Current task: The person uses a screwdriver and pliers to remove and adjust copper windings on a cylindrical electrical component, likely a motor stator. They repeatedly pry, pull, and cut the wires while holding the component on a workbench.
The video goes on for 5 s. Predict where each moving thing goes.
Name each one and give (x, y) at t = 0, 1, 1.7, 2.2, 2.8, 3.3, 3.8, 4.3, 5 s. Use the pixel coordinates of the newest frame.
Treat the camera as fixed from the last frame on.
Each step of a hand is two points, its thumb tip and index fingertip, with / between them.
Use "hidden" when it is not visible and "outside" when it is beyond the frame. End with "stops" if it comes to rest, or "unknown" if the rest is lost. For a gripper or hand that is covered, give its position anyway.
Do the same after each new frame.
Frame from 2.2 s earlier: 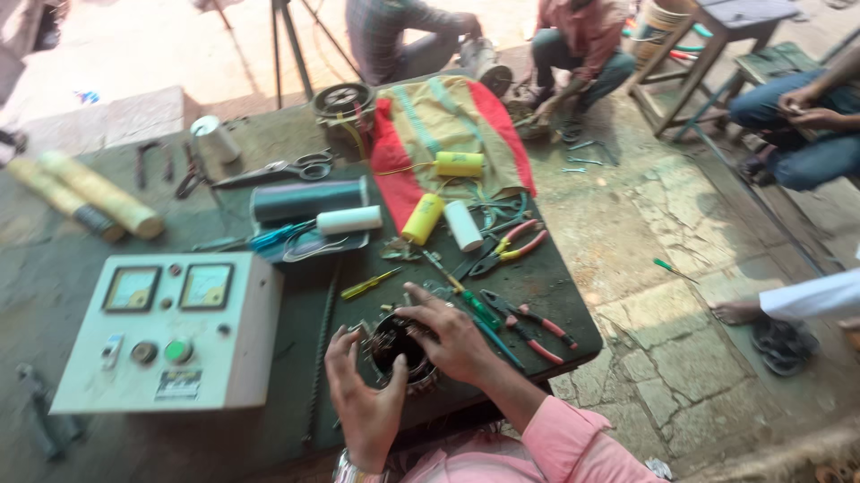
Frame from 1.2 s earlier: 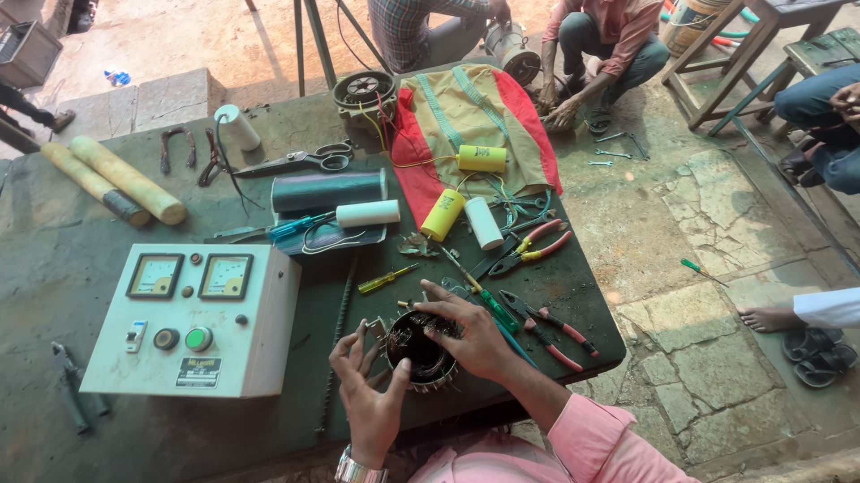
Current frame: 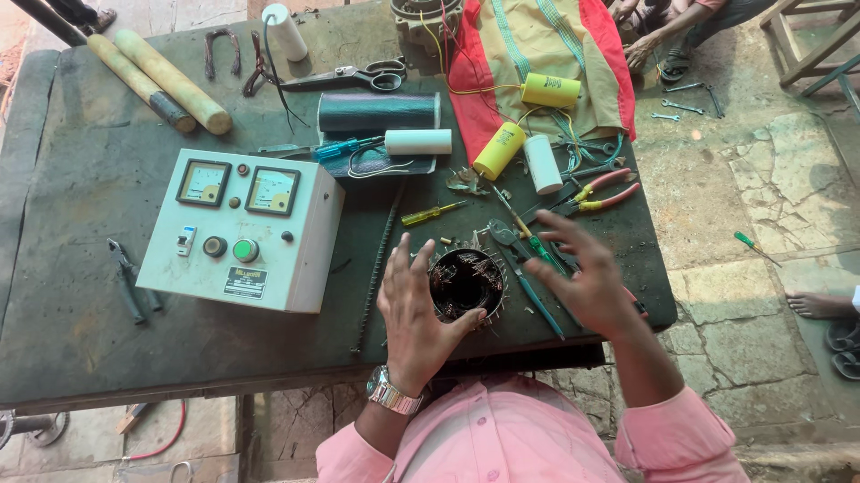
long green-handled screwdriver: (525, 232) (525, 232) (527, 226) (564, 308) (507, 297) (502, 308) (525, 304) (556, 290) (561, 293)
left hand: (483, 313)/(428, 240) (472, 334)/(480, 323) (468, 329)/(478, 327) (425, 263)/(407, 238) (490, 228)/(475, 214) (486, 231)/(476, 225) (474, 227)/(463, 229) (457, 229)/(449, 237) (457, 231)/(449, 236)
right hand: (531, 267)/(543, 215) (544, 278)/(548, 255) (554, 249)/(560, 233) (612, 328)/(644, 295) (514, 295)/(526, 283) (508, 316)/(520, 308) (543, 317)/(557, 308) (600, 284)/(603, 287) (601, 287)/(608, 285)

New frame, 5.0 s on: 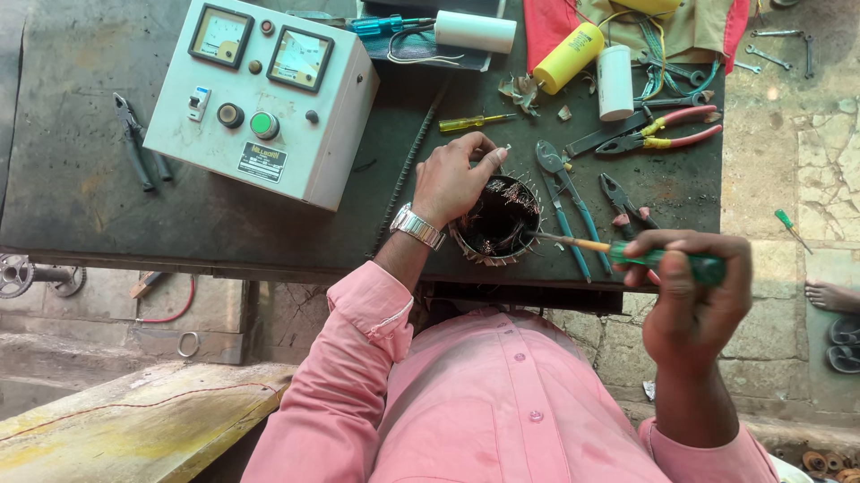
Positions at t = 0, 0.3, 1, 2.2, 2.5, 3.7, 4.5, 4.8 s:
long green-handled screwdriver: (618, 250) (612, 253) (605, 293) (609, 268) (576, 272) (495, 193) (555, 236) (550, 254)
right hand: (671, 252)/(677, 250) (675, 244)/(675, 241) (647, 316)/(656, 306) (664, 285)/(663, 280) (616, 295)/(618, 289) (462, 156)/(476, 142) (556, 204)/(566, 205) (568, 256)/(578, 253)

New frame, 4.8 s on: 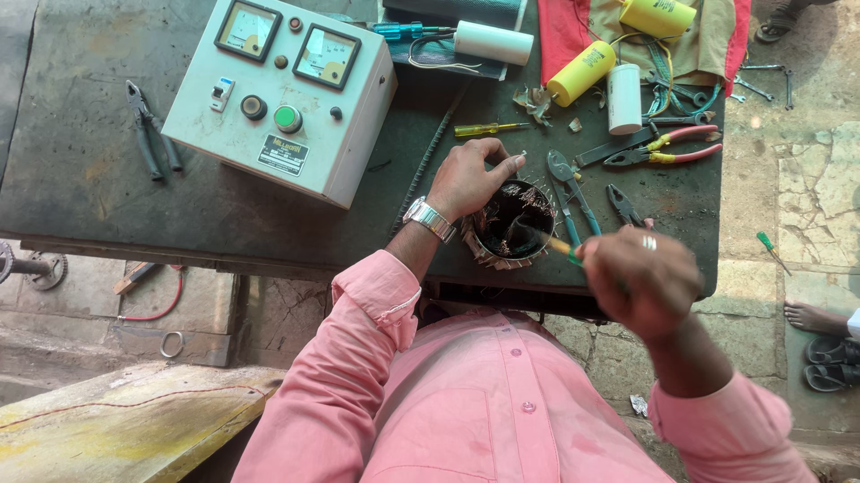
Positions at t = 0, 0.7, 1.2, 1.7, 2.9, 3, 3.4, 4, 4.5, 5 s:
long green-handled screwdriver: (571, 251) (578, 271) (665, 279) (655, 285) hidden hidden hidden hidden (663, 175) (603, 193)
teal-handled cable cutter: (574, 205) (574, 205) (574, 205) (574, 205) (574, 205) (574, 205) (574, 205) (574, 205) (574, 205) (597, 205)
left hand: (523, 162)/(505, 171) (522, 159)/(507, 163) (524, 242)/(527, 219) (527, 202)/(519, 197) (502, 229)/(506, 218) (503, 230)/(508, 220) (511, 229)/(509, 219) (524, 233)/(519, 215) (529, 217)/(529, 201) (539, 201)/(533, 185)
right hand: (590, 253)/(599, 250) (602, 280)/(604, 272) (725, 304)/(758, 286) (704, 291)/(729, 275) (547, 236)/(556, 233) (547, 240)/(557, 239) (550, 247)/(554, 237) (643, 203)/(642, 192) (697, 196)/(703, 185) (575, 256)/(599, 211)

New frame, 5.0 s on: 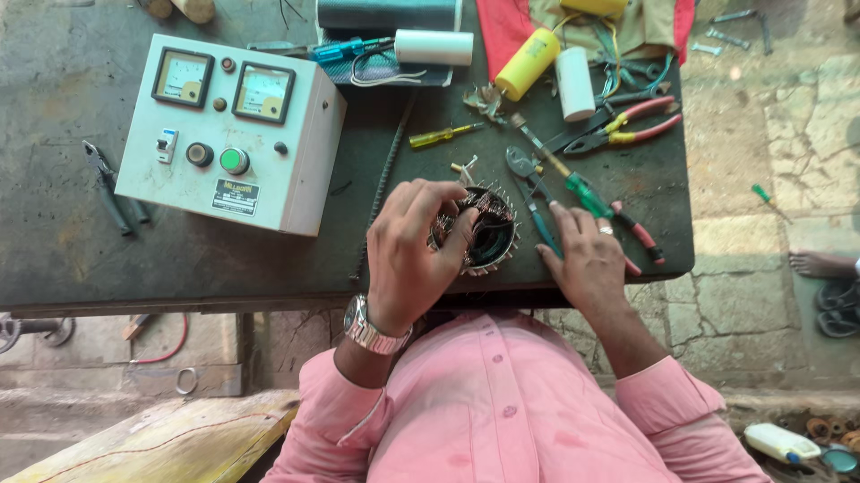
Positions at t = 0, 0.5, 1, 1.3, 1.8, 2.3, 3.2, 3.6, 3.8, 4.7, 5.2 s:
cylindrical motor stator with copper windings: (478, 231) (478, 231) (478, 231) (478, 231) (478, 231) (478, 231) (478, 245) (497, 261) (506, 258) (507, 254) (501, 259)
teal-handled cable cutter: (537, 204) (569, 259) (649, 275) (562, 326) (418, 292) (405, 261) (502, 288) (538, 313) (552, 314) (507, 305) (538, 319)
left hand: (472, 211)/(461, 197) (579, 279)/(597, 256) (590, 340)/(608, 267) (556, 345)/(577, 297) (558, 319)/(579, 291) (554, 299)/(573, 291) (492, 187)/(477, 144) (514, 200)/(502, 194) (521, 202)/(512, 193) (514, 194)/(510, 181) (523, 194)/(512, 187)
right hand: (541, 249)/(556, 201) (562, 291)/(567, 244) (630, 328)/(646, 269) (615, 355)/(613, 309) (555, 262)/(548, 254) (523, 251)/(519, 233) (579, 323)/(594, 305) (575, 375)/(582, 341) (586, 382)/(584, 366) (561, 362)/(593, 318) (550, 393)/(568, 387)

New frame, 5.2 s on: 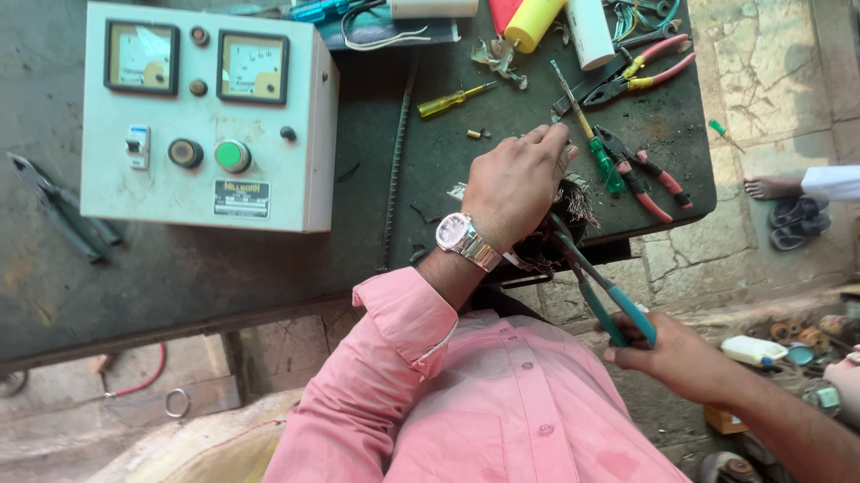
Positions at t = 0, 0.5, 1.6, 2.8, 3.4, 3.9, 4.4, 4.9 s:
cylindrical motor stator with copper windings: (542, 228) (533, 218) (518, 215) (499, 217) (504, 210) (514, 208) (520, 204) (518, 194)
teal-handled cable cutter: (601, 286) (593, 276) (596, 269) (523, 141) (567, 202) (606, 256) (593, 255) (573, 253)
left hand: (574, 155)/(556, 149) (554, 137)/(538, 143) (526, 133)/(520, 129) (500, 138)/(502, 142) (515, 139)/(510, 127) (524, 136)/(503, 134) (530, 122)/(502, 136) (529, 114)/(492, 151)
right hand: (603, 354)/(613, 344) (596, 339)/(624, 350) (649, 307)/(633, 270) (525, 4)/(511, 52) (461, 350)/(459, 338) (648, 303)/(649, 259) (596, 295)/(596, 295) (590, 317)/(584, 293)

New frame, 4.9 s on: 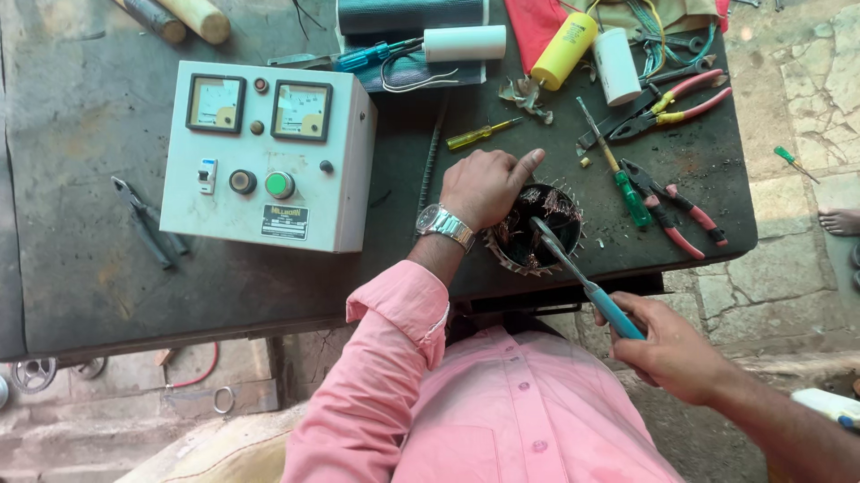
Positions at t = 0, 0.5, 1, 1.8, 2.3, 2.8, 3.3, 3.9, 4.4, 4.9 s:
cylindrical motor stator with copper windings: (535, 229) (537, 243) (532, 253) (532, 253) (532, 253) (532, 253) (532, 253) (535, 242) (525, 244) (531, 238)
teal-handled cable cutter: (591, 288) (593, 312) (625, 337) (636, 397) (596, 347) (685, 366) (697, 288) (611, 225) (603, 218) (603, 218)
red-and-black-handled pliers: (672, 208) (672, 208) (672, 208) (672, 208) (672, 208) (672, 208) (672, 208) (672, 208) (655, 223) (669, 226)
left hand: (544, 158)/(514, 191) (534, 160)/(507, 188) (730, 440)/(743, 391) (714, 398)/(660, 347) (671, 351)/(647, 340) (723, 397)/(690, 336) outside (583, 299)/(552, 222) (566, 292)/(566, 208) (570, 288)/(548, 215)
right hand: (606, 353)/(603, 329) (597, 348)/(591, 320) (701, 336)/(651, 332) (704, 373)/(641, 344) (651, 368)/(627, 343) (746, 347)/(730, 370) (697, 319)/(650, 281) (610, 261)/(616, 201) (657, 238)/(672, 192) (683, 238)/(665, 216)

